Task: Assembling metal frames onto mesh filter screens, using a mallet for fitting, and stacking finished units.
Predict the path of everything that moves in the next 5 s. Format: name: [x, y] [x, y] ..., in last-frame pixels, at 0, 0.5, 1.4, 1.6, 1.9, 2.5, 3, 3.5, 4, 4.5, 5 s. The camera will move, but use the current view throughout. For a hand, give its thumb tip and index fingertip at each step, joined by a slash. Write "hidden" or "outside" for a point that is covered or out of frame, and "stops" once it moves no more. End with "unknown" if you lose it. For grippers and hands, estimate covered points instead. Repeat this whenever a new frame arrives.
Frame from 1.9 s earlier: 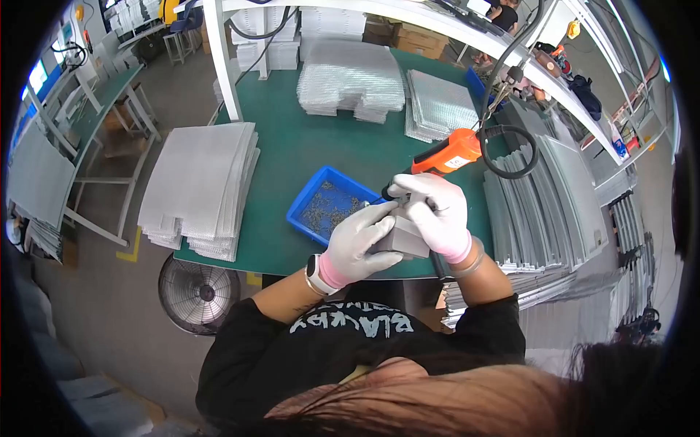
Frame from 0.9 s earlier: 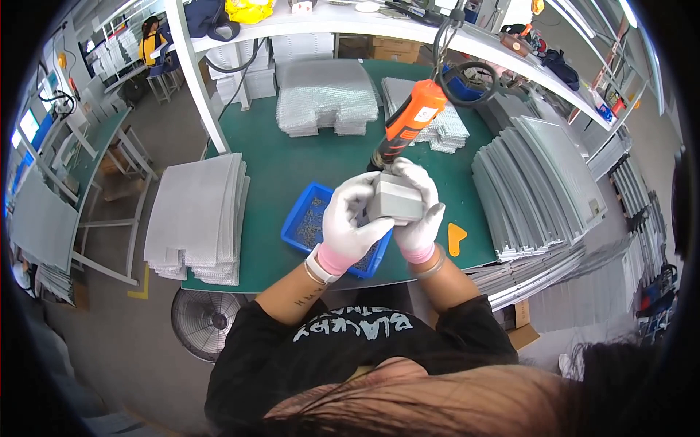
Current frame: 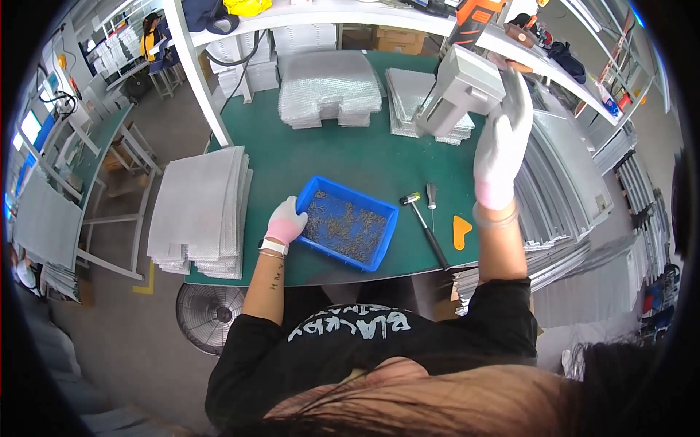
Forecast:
orange electric screwdriver with gray feeder: [462, 68] [455, 47] [455, 47] [455, 47] [455, 47] [455, 47] [455, 47] [455, 47] [455, 47] [455, 47] hidden
blue plastic screw tray: [346, 224] [357, 232] [605, 90] [596, 72] [565, 56] [553, 55] [567, 62] [550, 55] [565, 66] hidden hidden
left hand: [307, 215]/[296, 203] [311, 235]/[313, 222] [386, 218]/[380, 197] [390, 223]/[385, 201] [380, 231]/[375, 207] [388, 222]/[382, 202] [392, 226]/[386, 204] [376, 249]/[374, 232] [393, 228]/[390, 206] [378, 234]/[378, 214] [362, 216]/[355, 201]
right hand: [503, 110]/[516, 73] [393, 255]/[403, 234] [626, 104]/[619, 104] [605, 76]/[602, 83] [576, 56]/[582, 78] [581, 69]/[582, 74] [587, 79]/[585, 78] [559, 53]/[564, 60] [593, 96]/[595, 95] [484, 346]/[487, 342] [498, 320]/[505, 317]

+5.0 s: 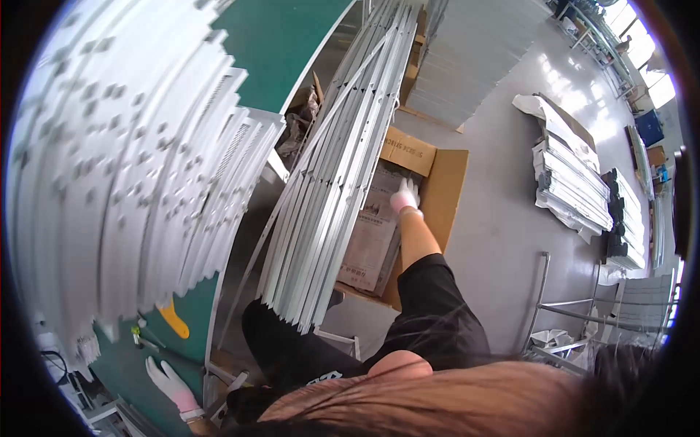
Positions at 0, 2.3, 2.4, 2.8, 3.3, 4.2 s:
left hand: [163, 365]/[151, 359] [147, 370]/[141, 365] [143, 382]/[136, 377] [147, 370]/[138, 363] [150, 362]/[143, 357] [160, 357]/[148, 351]
right hand: [399, 195]/[405, 179] [369, 174]/[371, 146] [358, 184]/[358, 154] [375, 178]/[376, 148] [377, 167]/[375, 158] [421, 204]/[410, 188]

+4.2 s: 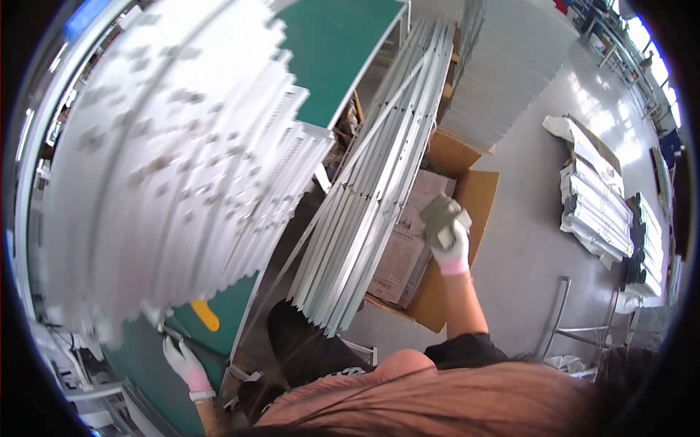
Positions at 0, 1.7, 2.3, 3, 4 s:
bunch of gray plastic handles: [442, 217] [139, 229] stops
left hand: [182, 342]/[170, 335] [189, 337]/[172, 328] [178, 314]/[170, 309] [184, 299]/[179, 295] [172, 330]/[166, 322]
right hand: [456, 224]/[446, 209] [382, 321]/[370, 312] [437, 173]/[441, 166] [426, 167]/[428, 163] [172, 264]/[162, 254]

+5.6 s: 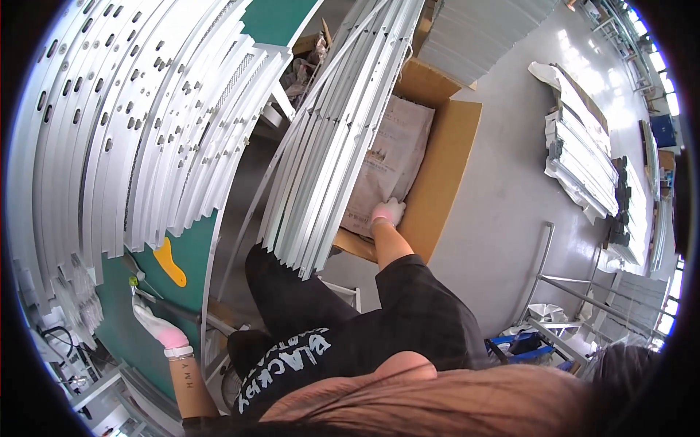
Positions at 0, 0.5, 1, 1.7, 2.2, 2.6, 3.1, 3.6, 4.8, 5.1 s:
printed packing paper: [389, 169] [391, 172] [373, 209] [380, 173] [349, 265] [333, 305] [379, 291] [316, 274] hidden hidden
left hand: [137, 308]/[133, 296] [139, 304]/[137, 290] [224, 325]/[192, 311] [241, 353]/[214, 338] [331, 301]/[325, 262] [306, 316]/[319, 293] [333, 330]/[300, 291] [302, 297]/[309, 280] [218, 272]/[193, 250] [212, 284]/[182, 266]
right hand: [387, 203]/[390, 201] [390, 199]/[395, 196] [389, 220]/[379, 219] [380, 204]/[377, 203] [376, 281]/[374, 286] [346, 315]/[348, 279] [363, 271]/[340, 272] [328, 339]/[312, 311] [363, 117]/[354, 111] [341, 114]/[332, 109]

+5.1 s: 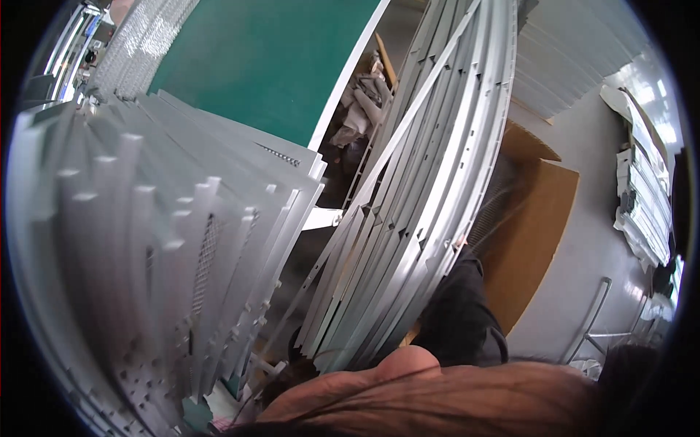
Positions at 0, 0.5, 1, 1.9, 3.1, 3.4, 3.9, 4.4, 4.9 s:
left hand: [245, 386]/[211, 365] [241, 392]/[201, 371] [227, 389]/[195, 375] [241, 373]/[205, 351] [257, 359]/[218, 338] [248, 365]/[209, 344] [244, 366]/[208, 346] [245, 366]/[208, 347] [249, 367]/[214, 348]
right hand: [403, 161]/[393, 153] [404, 158]/[395, 151] [478, 187]/[480, 174] [432, 316]/[433, 312] [159, 374]/[144, 365] [425, 362]/[418, 362] [416, 284]/[429, 277] [415, 283]/[426, 278] [420, 276]/[429, 274]

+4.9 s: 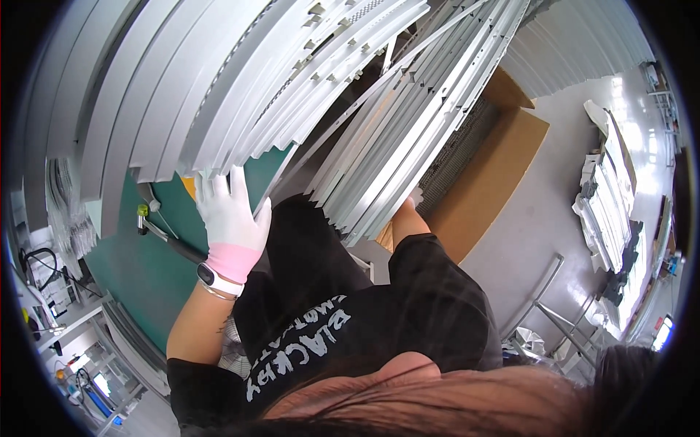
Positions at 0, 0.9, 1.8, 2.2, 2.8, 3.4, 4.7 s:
bunch of gray plastic handles: hidden hidden [155, 151] [138, 167] stops
left hand: [259, 199]/[235, 161] [262, 196]/[238, 155] [284, 172]/[269, 144] [268, 169]/[243, 140] [256, 195]/[236, 153] [250, 199]/[230, 154] [265, 172]/[243, 136]
right hand: [401, 184]/[409, 186] [399, 186]/[413, 190] [171, 165]/[152, 157] [262, 220]/[226, 217] [421, 171]/[430, 169] [411, 167]/[431, 171] [312, 285]/[286, 246]

